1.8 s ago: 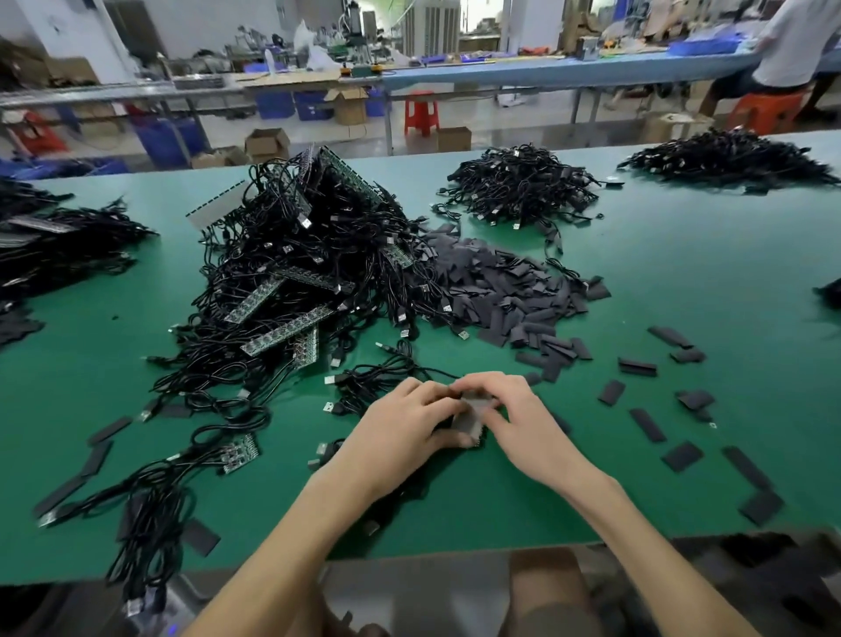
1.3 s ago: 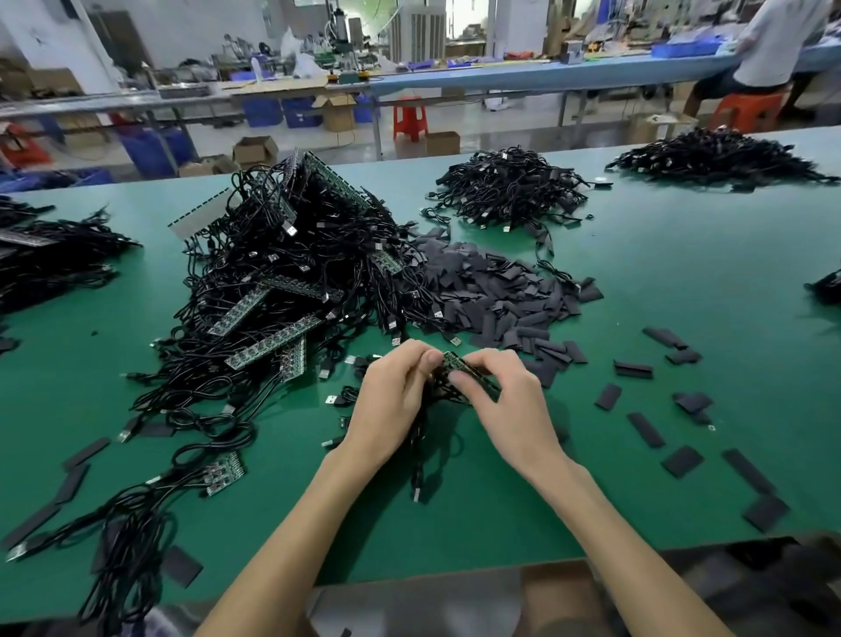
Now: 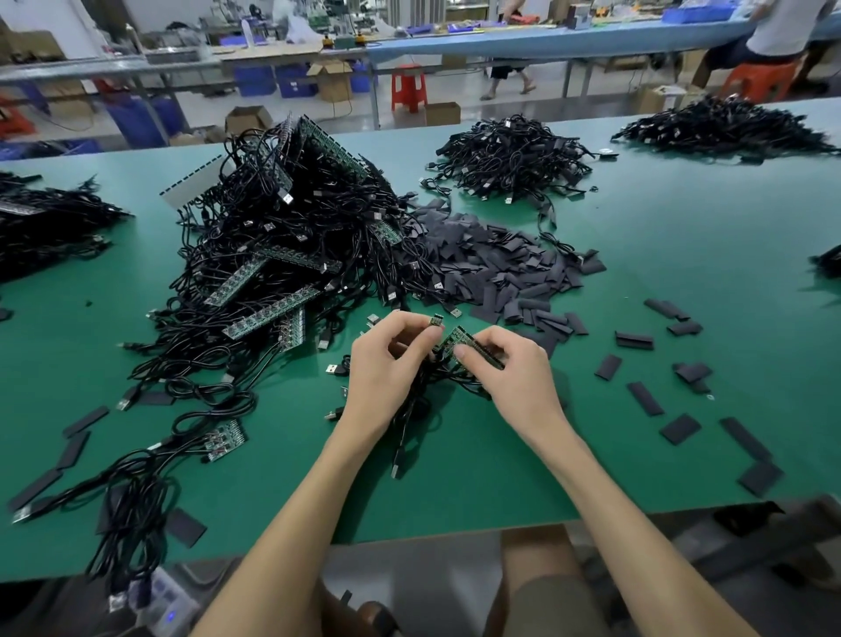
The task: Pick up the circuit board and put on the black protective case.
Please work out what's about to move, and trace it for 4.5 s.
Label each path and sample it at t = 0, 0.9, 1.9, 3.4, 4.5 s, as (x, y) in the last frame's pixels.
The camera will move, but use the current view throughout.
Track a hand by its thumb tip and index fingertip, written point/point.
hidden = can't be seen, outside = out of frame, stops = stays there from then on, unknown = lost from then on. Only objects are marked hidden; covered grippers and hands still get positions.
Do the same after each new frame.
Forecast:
small circuit board with USB cable: (435, 323) (466, 323) (415, 346) (437, 336) (446, 338)
black protective sleeve: hidden hidden hidden (479, 352) (495, 331)
left hand: (437, 330)/(437, 331) (471, 330)/(471, 340) (411, 350)/(409, 357) (455, 349)/(455, 355) (450, 341)/(453, 350)
right hand: (455, 345)/(462, 356) (474, 356)/(458, 367) (509, 346)/(521, 321) (459, 354)/(466, 344) (478, 334)/(478, 338)

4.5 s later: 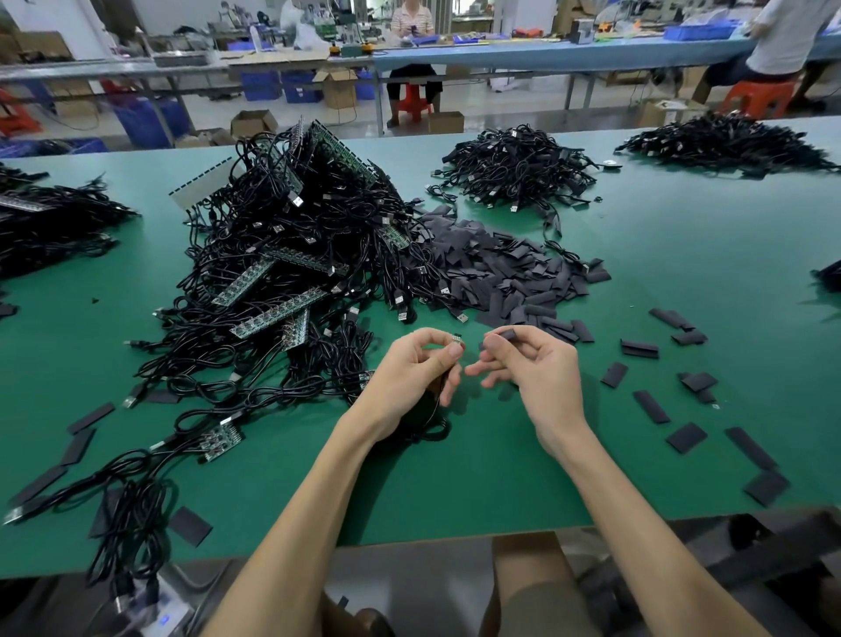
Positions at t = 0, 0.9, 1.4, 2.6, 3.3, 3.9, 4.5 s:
small circuit board with USB cable: (455, 343) (468, 355) (468, 358) (467, 359) (465, 361) (458, 360) (450, 368)
black protective sleeve: (503, 336) (506, 337) (497, 341) (492, 345) (492, 345) (480, 351) (476, 363)
left hand: (459, 346)/(461, 354) (457, 359)/(473, 372) (434, 373)/(467, 358) (438, 368)/(470, 359) (460, 362)/(444, 386) (447, 365)/(449, 382) (418, 388)/(437, 384)
right hand: (486, 339)/(486, 343) (486, 339)/(485, 346) (480, 346)/(482, 352) (476, 352)/(480, 349) (475, 348)/(478, 351) (466, 362)/(469, 348) (461, 371)/(459, 363)

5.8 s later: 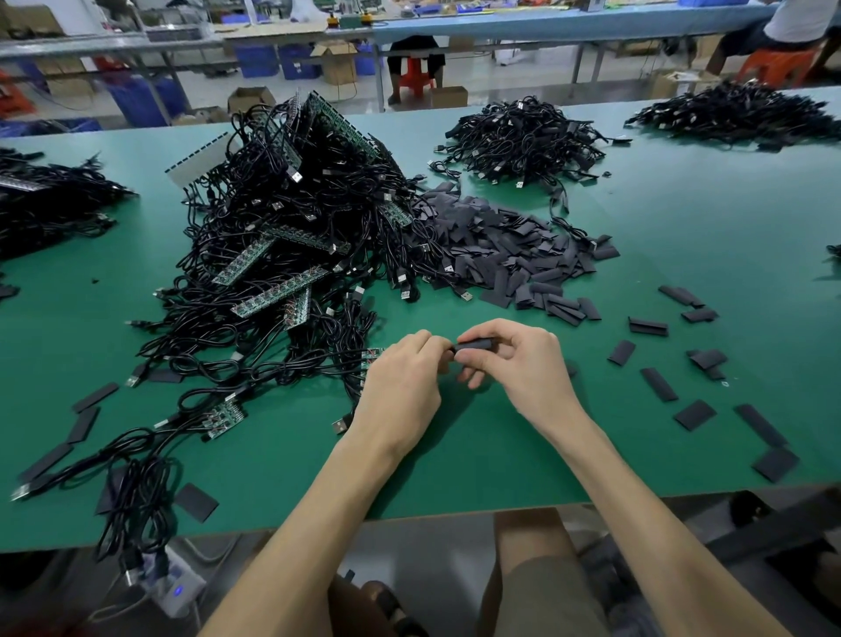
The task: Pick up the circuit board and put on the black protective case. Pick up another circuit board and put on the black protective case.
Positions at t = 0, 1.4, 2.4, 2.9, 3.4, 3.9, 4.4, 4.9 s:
circuit board strip with black cables: (371, 361) hidden hidden hidden (390, 361) (456, 349) (439, 358) (419, 348)
small circuit board with USB cable: (455, 348) (457, 338) (490, 364) (515, 378) (548, 329) (639, 380) stops
black protective sleeve: (476, 345) (472, 334) (508, 315) hidden hidden hidden hidden hidden
left hand: (429, 366)/(443, 358) (448, 344)/(440, 350) (424, 329)/(441, 330) (379, 353)/(392, 328) (399, 363)/(397, 337) (452, 358)/(464, 340) (458, 357)/(458, 350) (439, 339)/(433, 340)
right hand: (459, 358)/(461, 345) (489, 319)/(487, 337) (498, 309)/(491, 335) (486, 317)/(478, 337) (545, 335)/(561, 344) (480, 358)/(480, 337) (466, 354)/(472, 356) (477, 339)/(481, 343)

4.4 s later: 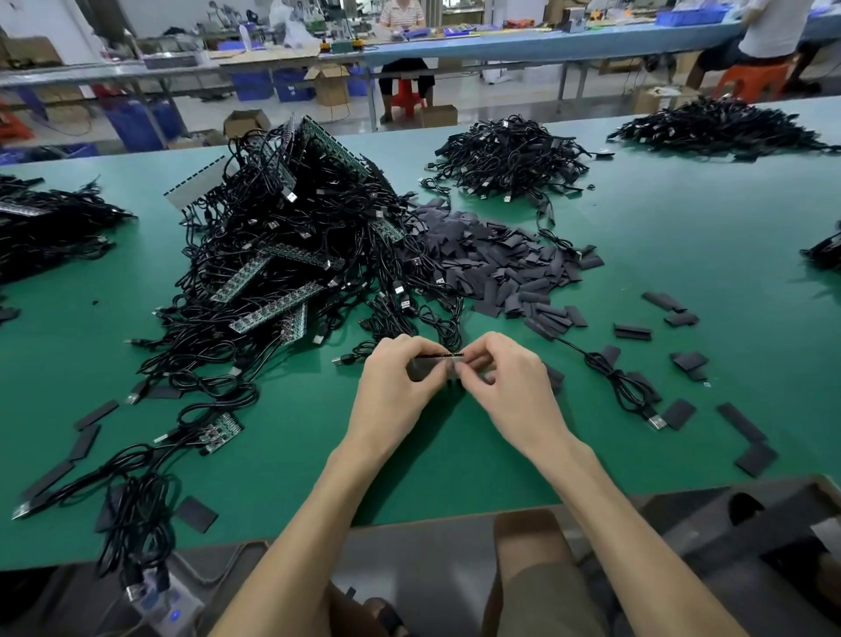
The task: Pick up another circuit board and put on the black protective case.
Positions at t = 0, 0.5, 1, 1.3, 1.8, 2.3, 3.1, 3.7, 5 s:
circuit board strip with black cables: (431, 366) (412, 357) (397, 357) (353, 367) (283, 382) (301, 381) stops
small circuit board with USB cable: hidden (468, 349) (537, 326) (537, 324) (529, 323) (486, 335) (438, 348) (446, 368) (440, 359)
black protective sleeve: (514, 368) (514, 368) (514, 368) (514, 368) (514, 368) hidden hidden hidden (467, 361)
left hand: (450, 366)/(450, 359) (431, 348)/(426, 349) (407, 344)/(405, 342) (456, 367)/(454, 366) (340, 380)/(355, 362) (484, 345)/(487, 354) (426, 355)/(429, 364) (445, 368)/(450, 381) (430, 351)/(441, 363)
right hand: (457, 363)/(463, 364) (468, 348)/(472, 351) (556, 316)/(558, 320) (556, 318)/(554, 320) (536, 317)/(533, 322) (487, 333)/(487, 334) (477, 360)/(472, 348) (446, 378)/(458, 351) (457, 368)/(460, 358)

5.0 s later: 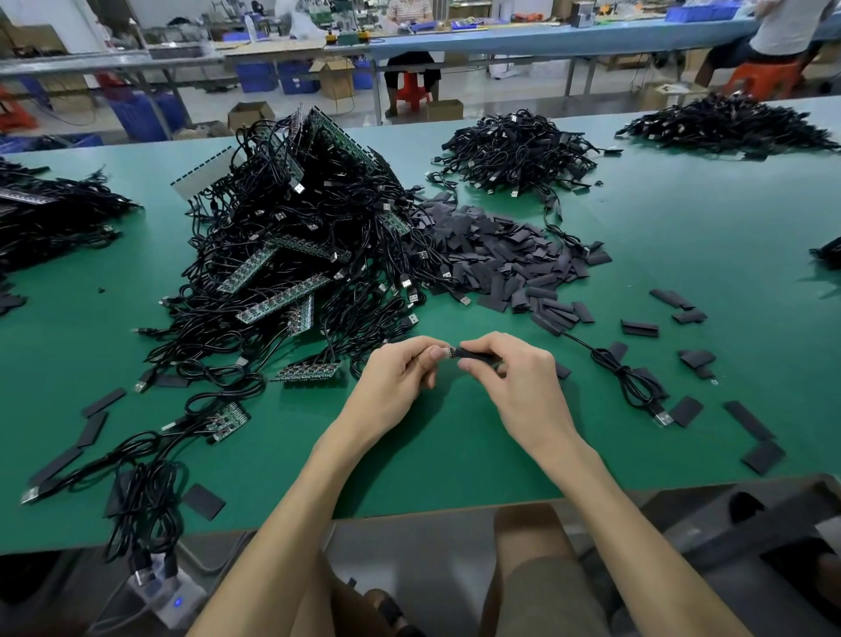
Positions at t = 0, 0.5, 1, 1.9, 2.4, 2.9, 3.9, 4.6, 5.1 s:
left hand: (437, 344)/(447, 357) (439, 344)/(447, 365) (433, 350)/(439, 375) (444, 359)/(446, 346) (441, 359)/(447, 351) (444, 370)/(449, 355) (443, 364)/(449, 353) (443, 365)/(454, 356) (438, 367)/(444, 365)
right hand: (464, 362)/(467, 352) (464, 368)/(464, 352) (460, 375)/(458, 357) (466, 361)/(468, 348) (460, 372)/(459, 357) (461, 377)/(454, 361) (463, 374)/(460, 363) (459, 382)/(460, 369) (453, 376)/(456, 358)

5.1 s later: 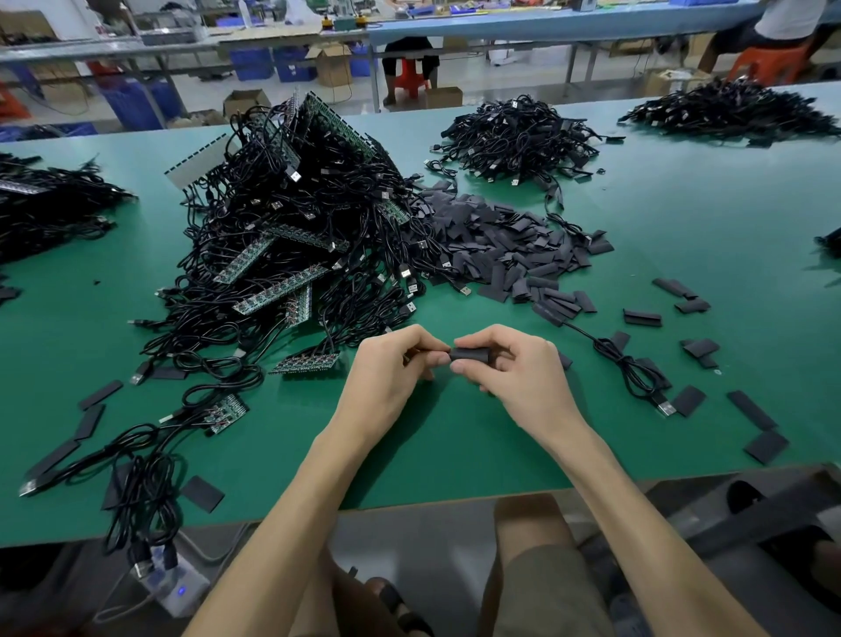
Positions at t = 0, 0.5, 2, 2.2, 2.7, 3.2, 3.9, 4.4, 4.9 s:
small circuit board with USB cable: (449, 353) (450, 357) (445, 360) (446, 349) (448, 357) (451, 359) (481, 339) (525, 346) (582, 366)
black protective sleeve: (470, 355) (470, 357) (458, 360) (461, 347) (462, 352) (464, 355) (517, 315) hidden hidden
left hand: (438, 357)/(445, 355) (428, 362)/(439, 361) (434, 363)/(435, 363) (436, 352)/(441, 356) (438, 359)/(444, 359) (444, 366)/(443, 367) (465, 368)/(465, 342) (555, 285)/(539, 305) (563, 301)/(567, 294)
right hand: (453, 366)/(456, 349) (451, 369)/(457, 352) (471, 347)/(456, 353) (475, 336)/(459, 341) (467, 351)/(462, 348) (467, 353)/(462, 352) (531, 307)/(518, 311) (488, 359)/(482, 354) (487, 364)/(480, 361)

